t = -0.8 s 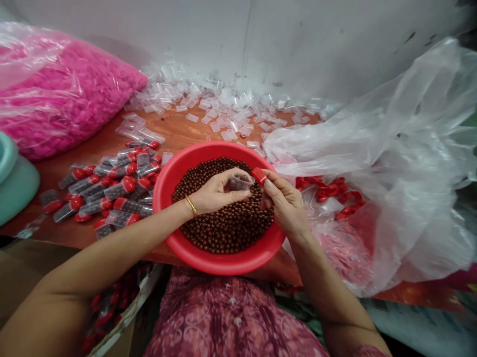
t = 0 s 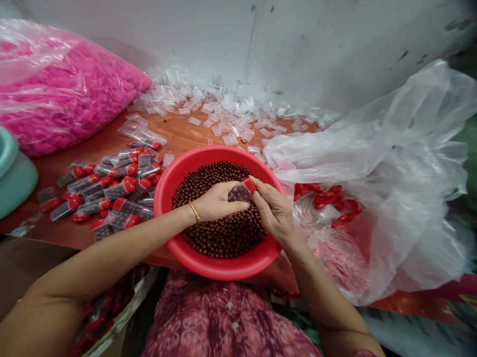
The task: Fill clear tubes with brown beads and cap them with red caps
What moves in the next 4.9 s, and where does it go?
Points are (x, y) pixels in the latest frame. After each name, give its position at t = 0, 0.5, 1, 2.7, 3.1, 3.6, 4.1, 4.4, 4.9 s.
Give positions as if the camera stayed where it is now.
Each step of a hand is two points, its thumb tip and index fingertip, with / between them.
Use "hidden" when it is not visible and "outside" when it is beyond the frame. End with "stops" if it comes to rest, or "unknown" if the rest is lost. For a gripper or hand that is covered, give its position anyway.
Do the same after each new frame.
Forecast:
clear plastic tube: (240, 193) (236, 200) (243, 211) hidden hidden hidden hidden hidden hidden
red cap: (250, 185) (245, 195) (255, 210) hidden hidden hidden hidden hidden hidden
bunch of empty clear tubes: hidden hidden hidden (243, 144) (243, 144) (239, 144) (244, 137) (213, 195) (213, 195)
bunch of empty clear tubes: hidden hidden hidden hidden hidden hidden hidden (245, 132) (237, 141)
left hand: (252, 207)/(246, 201) (255, 212)/(243, 208) (251, 226)/(238, 222) unknown
right hand: (256, 196)/(246, 176) (250, 205)/(240, 186) (268, 165)/(232, 165) (251, 162)/(259, 142) (257, 160)/(266, 133) (241, 154)/(242, 137) (247, 151)/(243, 140) (246, 136)/(251, 124) (236, 144)/(235, 135)

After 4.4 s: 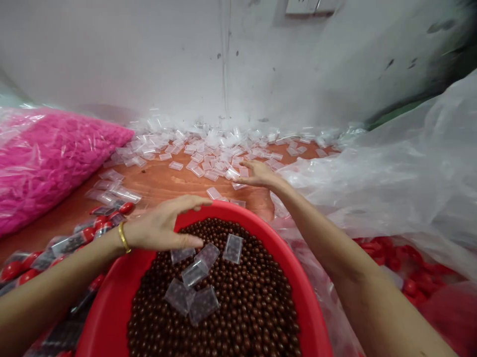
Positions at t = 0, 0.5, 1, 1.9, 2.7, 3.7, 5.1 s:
bunch of empty clear tubes: (233, 174) (227, 183) (234, 172) hidden hidden hidden hidden
clear plastic tube: hidden hidden hidden (190, 332) (233, 317) outside outside
red cap: hidden hidden hidden hidden hidden outside (163, 341)
left hand: (203, 239)/(211, 203) (217, 199)/(224, 175) (227, 188)/(231, 182) (188, 338)/(190, 337) (240, 347)/(235, 306) outside/(245, 356) outside
right hand: (234, 180)/(239, 163) (226, 187)/(224, 176) (236, 181)/(240, 170) (371, 264)/(355, 253) unknown

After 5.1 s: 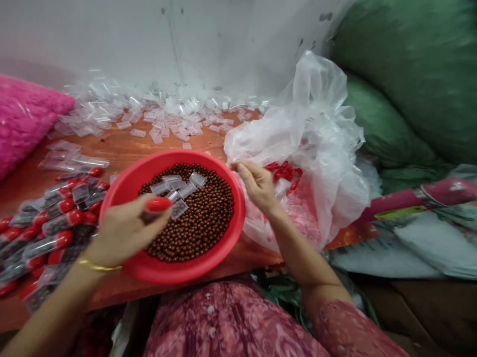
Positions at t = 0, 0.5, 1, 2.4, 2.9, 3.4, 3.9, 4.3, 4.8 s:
clear plastic tube: hidden hidden hidden (201, 198) (200, 205) (201, 205) (201, 210) (200, 206) (198, 204)
red cap: hidden hidden hidden (237, 191) (214, 192) (207, 196) (207, 203) (205, 196) (204, 198)
left hand: (180, 217)/(175, 216) (132, 211)/(136, 208) (181, 213)/(188, 217) (209, 208)/(209, 197) (211, 217)/(207, 208) (209, 218)/(206, 211) (208, 225)/(205, 218) (206, 219)/(206, 211) (202, 219)/(204, 211)
right hand: (242, 168)/(226, 168) (266, 183)/(265, 187) unknown

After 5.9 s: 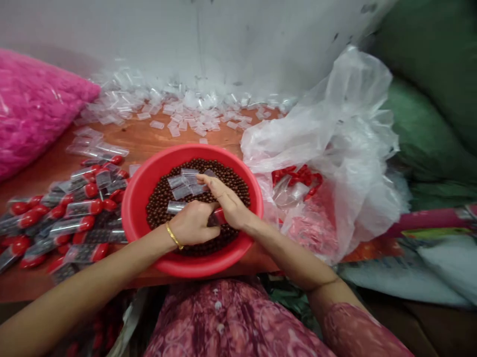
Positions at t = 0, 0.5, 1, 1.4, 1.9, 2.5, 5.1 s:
clear plastic tube: (176, 207) (176, 207) (183, 208) (197, 201) (217, 190) (212, 191) hidden
red cap: hidden hidden hidden (299, 186) (272, 183) (228, 182) hidden
right hand: (215, 180)/(193, 172) (278, 171)/(279, 172) (289, 188)/(288, 190) (295, 187)/(297, 194) (266, 190)/(261, 180) (228, 183)/(218, 182) (290, 190)/(287, 184)

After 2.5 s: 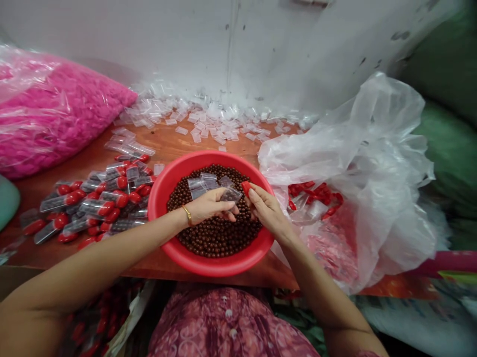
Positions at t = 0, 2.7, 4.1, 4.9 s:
red cap: hidden (311, 199) (255, 193) (242, 192)
left hand: (241, 205)/(235, 202) (198, 196)/(195, 200) (250, 210)/(242, 207) (245, 208)/(239, 205)
right hand: (248, 189)/(237, 188) (307, 206)/(303, 199) (250, 198)/(246, 192) (245, 200)/(234, 185)

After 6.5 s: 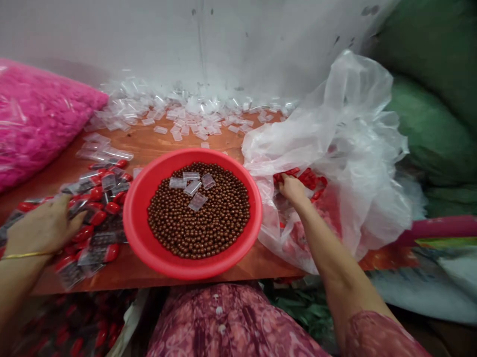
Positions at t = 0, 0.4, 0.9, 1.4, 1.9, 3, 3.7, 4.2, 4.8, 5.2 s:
clear plastic tube: (198, 202) (201, 200) (208, 209) (212, 190) (216, 197) (218, 208) (193, 202) hidden hidden hidden
red cap: hidden hidden (294, 185) (271, 175) (234, 181) (220, 208) (199, 200) hidden hidden hidden
left hand: (87, 205)/(76, 206) (200, 205)/(193, 201) (213, 210)/(207, 211) (218, 203)/(218, 188) (218, 210)/(222, 197) (224, 224)/(217, 218) (202, 210)/(201, 209) unknown
right hand: (280, 182)/(280, 178) (280, 196)/(284, 198) (289, 191)/(287, 191) (269, 186)/(261, 184) (231, 190)/(227, 186) (222, 207)/(221, 215) (241, 167)/(219, 159) (295, 187)/(293, 184) (299, 190)/(298, 188) (301, 190)/(302, 190)

